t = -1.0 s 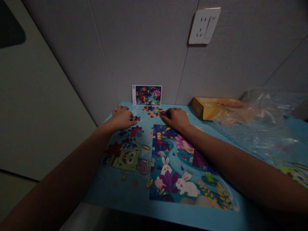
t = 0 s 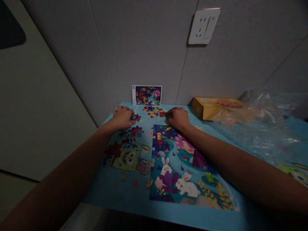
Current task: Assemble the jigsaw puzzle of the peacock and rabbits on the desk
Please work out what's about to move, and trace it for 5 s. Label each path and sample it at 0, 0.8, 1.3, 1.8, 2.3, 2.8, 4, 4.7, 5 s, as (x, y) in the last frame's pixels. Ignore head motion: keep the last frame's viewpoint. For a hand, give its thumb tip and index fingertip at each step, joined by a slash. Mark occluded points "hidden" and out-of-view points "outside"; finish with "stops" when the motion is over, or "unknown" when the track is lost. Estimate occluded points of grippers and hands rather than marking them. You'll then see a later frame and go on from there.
red and teal puzzle piece: (136, 131) (136, 131) (136, 131) (136, 132) (135, 117) (135, 118) (136, 119) (137, 119) hidden
left hand: (135, 122)/(134, 116) (135, 116)/(138, 115) (135, 119)/(137, 115) (140, 129)/(138, 126) (139, 122)/(139, 114) (139, 121)/(140, 118) (135, 120)/(141, 117) (137, 121)/(140, 118) unknown

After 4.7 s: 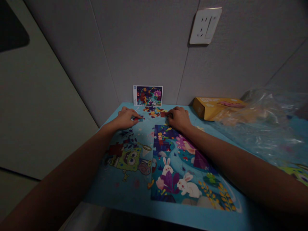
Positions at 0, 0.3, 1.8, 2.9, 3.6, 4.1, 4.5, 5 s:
dark blue and red puzzle piece: (141, 117) (141, 117) (138, 117) (129, 116) (129, 115) (129, 115) hidden hidden
red and teal puzzle piece: (138, 119) hidden (136, 117) (127, 116) hidden hidden (126, 117) hidden
blue leaf-patterned puzzle piece: (127, 134) (127, 134) (127, 134) (127, 134) (128, 133) (128, 125) (127, 121) (126, 115)

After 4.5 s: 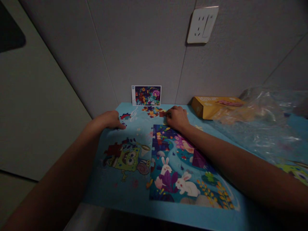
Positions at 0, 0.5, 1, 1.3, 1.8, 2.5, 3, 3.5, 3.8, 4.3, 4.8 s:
purple puzzle piece with orange spot: hidden hidden hidden hidden hidden hidden hidden hidden hidden (171, 112) (155, 116)
small stack of dark puzzle pieces: hidden hidden hidden hidden hidden hidden hidden hidden hidden (172, 113) (158, 119)
teal leaf-patterned puzzle piece: (128, 142) (128, 142) (128, 142) (128, 142) (128, 142) (131, 141) (126, 113) (125, 115) stops
left hand: (125, 129)/(117, 128) (129, 115)/(119, 118) unknown
right hand: (168, 115)/(166, 114) (168, 115)/(166, 115) (169, 115)/(167, 115) (168, 115)/(167, 115) (168, 115)/(166, 115) (168, 115)/(167, 115) (168, 115)/(166, 114) (167, 115)/(167, 111) (169, 114)/(170, 108) (167, 116)/(173, 107) (152, 126)/(151, 110)

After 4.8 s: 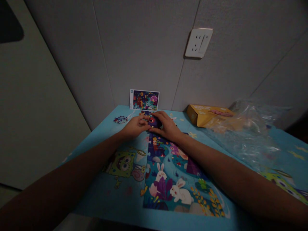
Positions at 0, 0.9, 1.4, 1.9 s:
purple puzzle piece with orange spot: (153, 121) (152, 121) (123, 105) (122, 118)
left hand: (151, 127)/(151, 121) (152, 128)/(152, 123) (121, 106)/(119, 105) (122, 115)/(121, 115)
right hand: (149, 130)/(149, 115) (149, 134)/(147, 119) (157, 129)/(150, 117) (155, 126)/(156, 124)

